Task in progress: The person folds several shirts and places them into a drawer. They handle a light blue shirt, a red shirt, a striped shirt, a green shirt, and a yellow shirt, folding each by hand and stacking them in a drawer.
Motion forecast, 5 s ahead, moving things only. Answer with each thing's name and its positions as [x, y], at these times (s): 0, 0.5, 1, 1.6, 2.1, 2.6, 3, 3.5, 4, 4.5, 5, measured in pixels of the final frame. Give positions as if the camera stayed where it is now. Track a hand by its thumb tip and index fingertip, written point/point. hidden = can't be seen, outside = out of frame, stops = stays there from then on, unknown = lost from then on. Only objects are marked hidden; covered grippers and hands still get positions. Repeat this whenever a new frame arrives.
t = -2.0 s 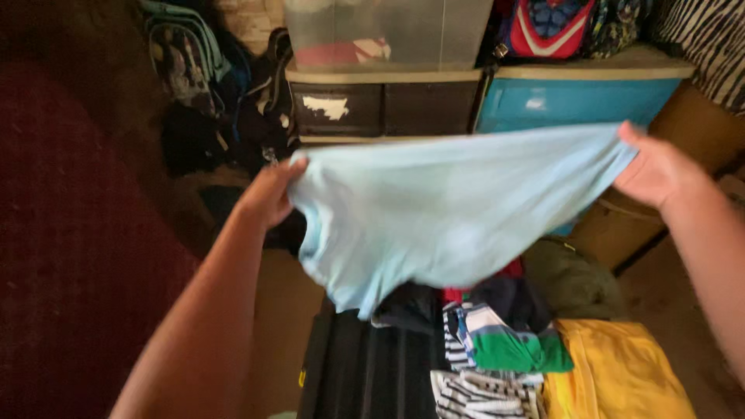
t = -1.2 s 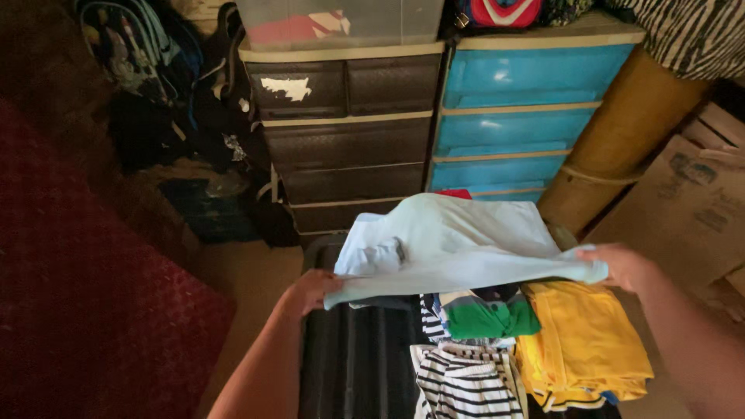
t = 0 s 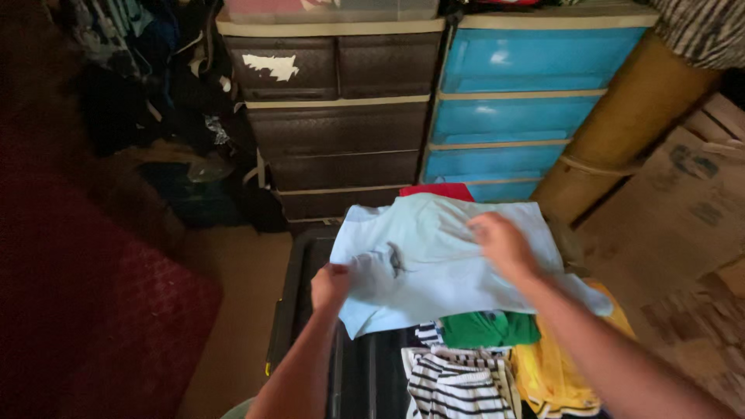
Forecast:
light blue shirt: [448, 262] [458, 262] [454, 258] [450, 265] [447, 275] [446, 274] [448, 269] [456, 258] [459, 273] [463, 277] [465, 282]
left hand: [349, 274]/[343, 270] [363, 259]/[356, 260] [365, 318]/[372, 311] [398, 310]/[391, 286] [349, 235]/[334, 247] [353, 248]/[340, 254] [325, 217]/[321, 234] [346, 212]/[352, 209] [353, 259]/[359, 249] [348, 293]/[352, 289] [368, 285]/[362, 268]
right hand: [481, 236]/[475, 227] [387, 268]/[389, 251] [405, 286]/[394, 292] [493, 222]/[486, 208] [485, 235]/[476, 205] [501, 230]/[494, 210] [522, 220]/[517, 207] [545, 209]/[552, 199] [563, 253]/[557, 245] [580, 255]/[566, 254] [547, 280]/[533, 253]

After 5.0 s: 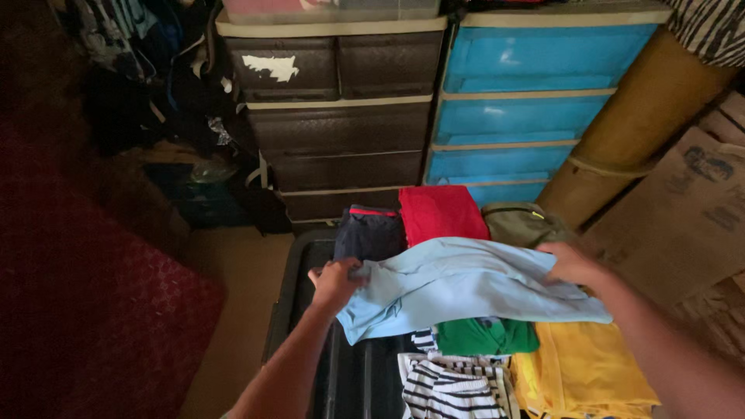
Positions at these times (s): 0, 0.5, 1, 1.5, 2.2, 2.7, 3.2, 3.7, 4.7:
light blue shirt: [466, 282] [472, 280] [479, 257] [573, 252] [474, 284] [470, 273] [454, 227] [395, 214] [395, 264]
left hand: [366, 283]/[360, 266] [357, 311]/[340, 268] [344, 286]/[345, 272] [424, 255]/[423, 247] [432, 233]/[449, 244] [424, 273]/[398, 261] [434, 230]/[421, 220] [365, 241]/[403, 243] [371, 251]/[365, 242]
right hand: [550, 281]/[537, 252] [563, 281]/[557, 273] [611, 215]/[602, 217] [701, 186]/[694, 187] [459, 241]/[448, 233] [509, 269]/[509, 267] [466, 209]/[456, 201] [405, 180]/[393, 173] [433, 250]/[432, 233]

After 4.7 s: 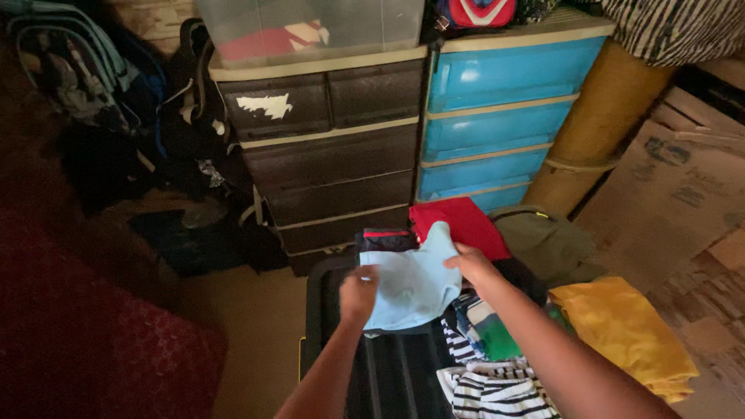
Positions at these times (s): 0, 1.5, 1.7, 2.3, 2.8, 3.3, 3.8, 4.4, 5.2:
light blue shirt: [410, 283] [378, 273] [374, 273] [374, 257] [389, 214] [421, 169] [401, 187] [389, 287] [380, 280]
dark navy folded garment: [384, 242] [384, 242] [384, 242] [359, 255] [372, 227] [382, 171] [393, 234] hidden hidden
left hand: [384, 274]/[375, 266] [364, 285]/[344, 286] [347, 296]/[340, 322] [379, 308]/[363, 322] [376, 268]/[372, 271] [394, 214]/[390, 209] [392, 277]/[393, 252] [353, 280]/[374, 285] [354, 304]/[351, 305]
right hand: [446, 263]/[441, 248] [378, 313]/[369, 266] [397, 316]/[363, 275] [397, 264]/[376, 251] [410, 221]/[403, 210] [437, 181]/[427, 164] [422, 196]/[413, 178] [425, 273]/[408, 282] [392, 294]/[374, 275]

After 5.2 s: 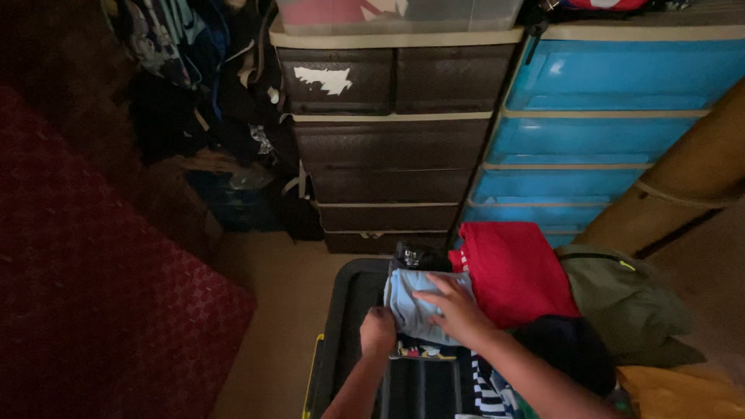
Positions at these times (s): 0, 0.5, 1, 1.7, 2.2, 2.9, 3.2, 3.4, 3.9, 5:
wide dark brown plastic drawer: [391, 144] [391, 144] [391, 144] [391, 144] [391, 144] [391, 144] [391, 144] [391, 144] [391, 144] [380, 163]
left hand: [388, 314]/[384, 312] [396, 331]/[385, 329] [415, 352]/[401, 341] [407, 300]/[403, 289] [400, 259]/[394, 235] [376, 207]/[374, 192] [357, 183]/[354, 171] [350, 173]/[345, 159] [346, 154]/[341, 141] [361, 164]/[351, 132]
right hand: [432, 321]/[416, 295] [438, 346]/[413, 296] [441, 334]/[414, 295] [429, 306]/[437, 288] [419, 259]/[424, 235] [394, 212]/[402, 197] [386, 194]/[401, 187] [374, 179]/[389, 175] [375, 146]/[385, 153] [387, 154]/[373, 152]

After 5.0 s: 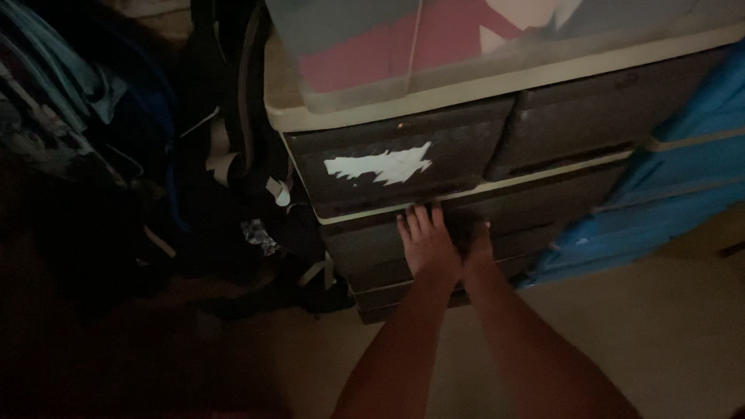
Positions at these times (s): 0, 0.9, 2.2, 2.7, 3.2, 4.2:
wide dark brown plastic drawer: [466, 227] [469, 220] [477, 222] [487, 232] [503, 246] [534, 305]
left hand: [458, 250]/[429, 200] [452, 249]/[438, 196] [464, 244]/[444, 200] [454, 234]/[442, 207] [462, 253]/[449, 227] [497, 327]/[477, 300]
right hand: [482, 216]/[450, 209] [484, 229]/[446, 232] [491, 236]/[454, 237] [497, 245]/[459, 252] [508, 266]/[466, 266] [522, 317]/[489, 306]

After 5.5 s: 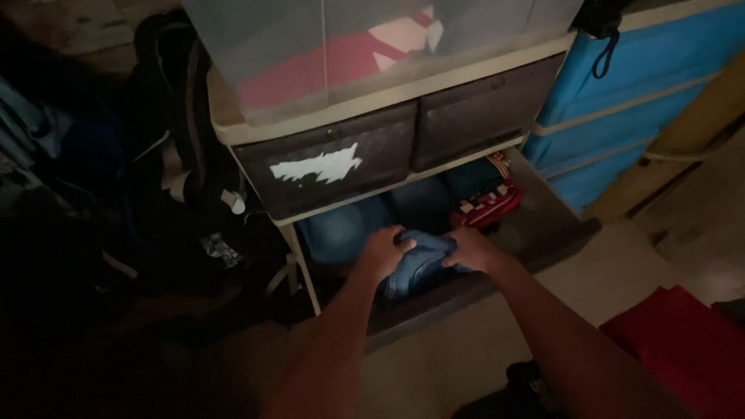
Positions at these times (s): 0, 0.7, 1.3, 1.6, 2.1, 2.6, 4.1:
folded blue jeans: [419, 263] [445, 241] [471, 210] [493, 195] [494, 184] [499, 157] [494, 182]
left hand: [414, 241]/[403, 233] [438, 249]/[416, 227] [460, 206]/[452, 209] [478, 205]/[462, 190] [463, 186]/[459, 183] [479, 166]/[480, 169] [473, 218]/[456, 190]
right hand: [443, 267]/[436, 244] [463, 234]/[468, 202] [491, 208]/[496, 200] [515, 189]/[533, 185] [511, 193]/[524, 180] [475, 201]/[501, 157] [457, 176]/[463, 161]

